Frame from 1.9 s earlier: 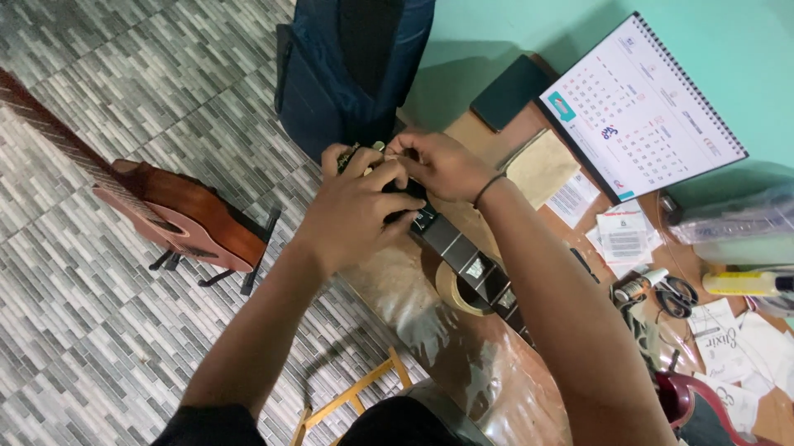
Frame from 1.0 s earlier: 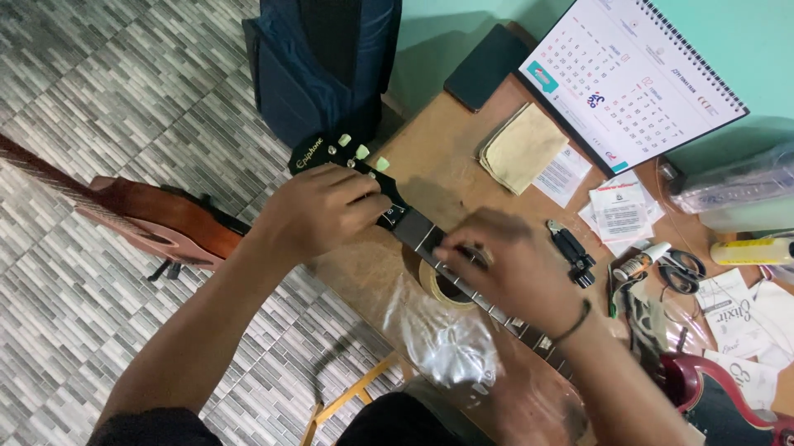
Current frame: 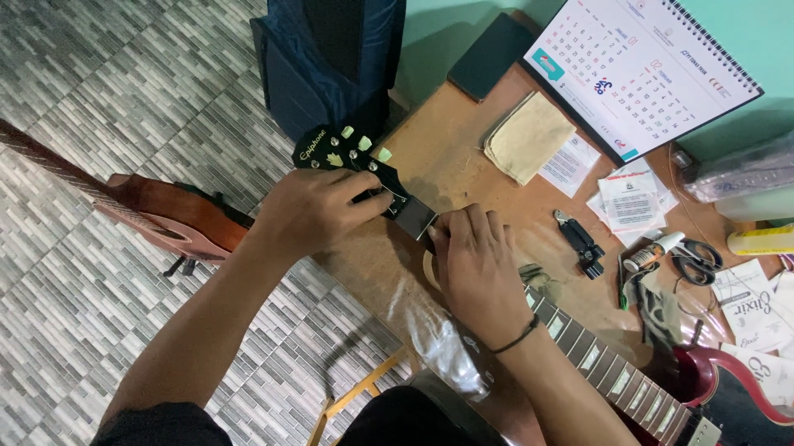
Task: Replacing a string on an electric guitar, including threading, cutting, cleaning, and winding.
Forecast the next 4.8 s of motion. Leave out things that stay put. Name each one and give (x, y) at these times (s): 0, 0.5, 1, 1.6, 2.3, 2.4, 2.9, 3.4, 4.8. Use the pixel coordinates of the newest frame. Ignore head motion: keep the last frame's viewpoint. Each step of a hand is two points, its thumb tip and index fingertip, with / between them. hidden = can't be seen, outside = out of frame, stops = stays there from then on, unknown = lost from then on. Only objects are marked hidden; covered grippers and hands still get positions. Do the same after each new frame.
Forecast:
thin steel guitar string: (414, 216) (415, 211) (413, 208) (411, 206) (409, 209) (410, 208) (403, 198) (360, 154) (498, 281)
left hand: (371, 195)/(378, 202) (374, 190)/(384, 197) (381, 197)/(389, 200) (385, 191)/(389, 190) (376, 196)/(391, 188) (378, 198)/(392, 189) (376, 199)/(391, 190) (362, 179)/(355, 164) (362, 149)/(339, 152)
right hand: (432, 232)/(443, 236) (437, 221)/(448, 227) (428, 169)/(426, 165) (358, 136)/(360, 133) (354, 135)/(365, 148) (353, 135)/(364, 148) (361, 152)/(351, 144) (364, 146)/(377, 145) (657, 406)/(654, 384)

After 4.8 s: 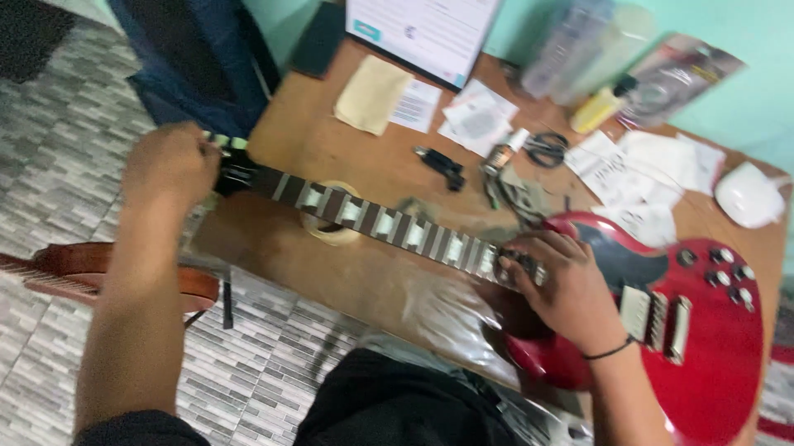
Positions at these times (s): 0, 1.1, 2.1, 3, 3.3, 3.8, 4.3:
thin steel guitar string: (360, 213) (537, 262) (550, 267) (467, 243) (405, 228) (382, 204) (289, 174)
left hand: (215, 144)/(199, 154) (640, 308)/(641, 293) (652, 301)/(648, 298) (558, 274)/(554, 270) (484, 239)/(484, 251) (369, 202)/(375, 205) (271, 179)/(266, 168)
right hand: (509, 265)/(507, 251) (677, 325)/(685, 312) (674, 320)/(678, 315) (595, 291)/(594, 278) (518, 264)/(513, 253) (397, 210)/(387, 205) (314, 175)/(314, 171)

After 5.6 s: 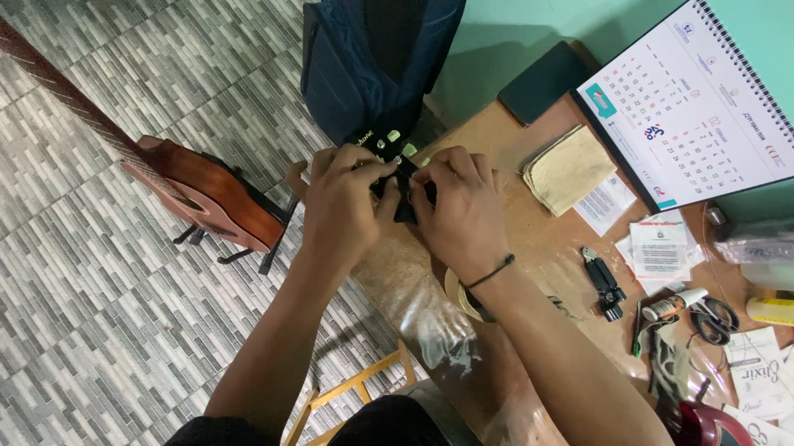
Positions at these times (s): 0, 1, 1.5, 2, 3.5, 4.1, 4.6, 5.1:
thin steel guitar string: (407, 181) (402, 167) (402, 164) (403, 165) (414, 170) (409, 167) (416, 189) (416, 191)
left hand: (395, 183)/(395, 168) (394, 186)/(395, 166) (410, 201)/(408, 185) (407, 174)/(384, 170) (395, 181)/(399, 185) (396, 182)/(403, 181) (391, 186)/(399, 183) (387, 183)/(402, 182)
right hand: (418, 182)/(424, 185) (402, 155)/(408, 153) (406, 157)/(413, 154) (410, 156)/(409, 156) (415, 156)/(415, 156) (403, 157)/(402, 149) (407, 154)/(403, 146) (403, 140)/(409, 160)

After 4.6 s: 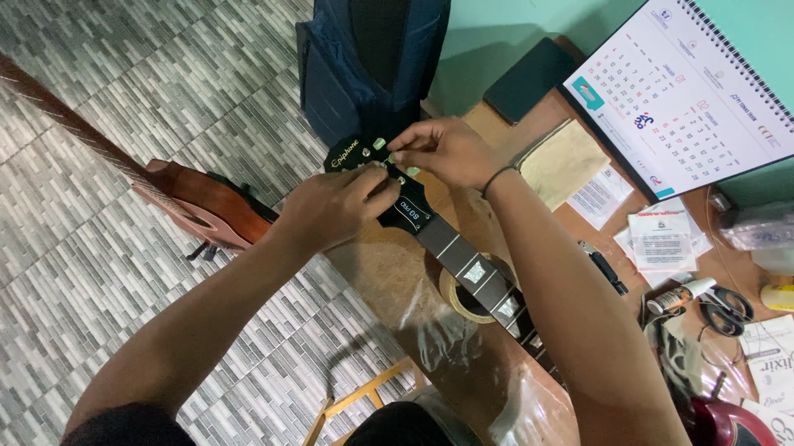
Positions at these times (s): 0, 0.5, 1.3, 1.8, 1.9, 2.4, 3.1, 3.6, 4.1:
right hand: (393, 158)/(389, 151) (389, 145)/(397, 165) (392, 151)/(401, 164) (387, 149)/(399, 163) (385, 150)/(401, 163) (389, 148)/(391, 149) (386, 148)/(400, 167) (396, 144)/(400, 156) (392, 152)/(393, 156)

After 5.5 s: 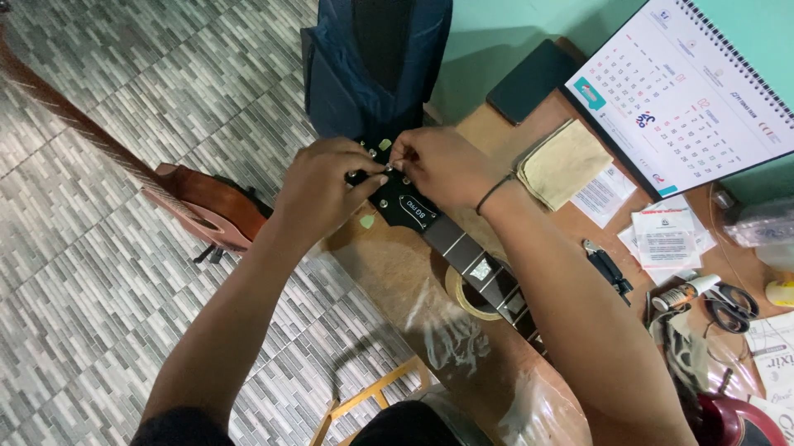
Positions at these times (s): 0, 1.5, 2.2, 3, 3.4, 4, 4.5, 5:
left hand: (386, 174)/(383, 171) (388, 175)/(391, 173) (378, 170)/(399, 163) (375, 174)/(395, 166) stops

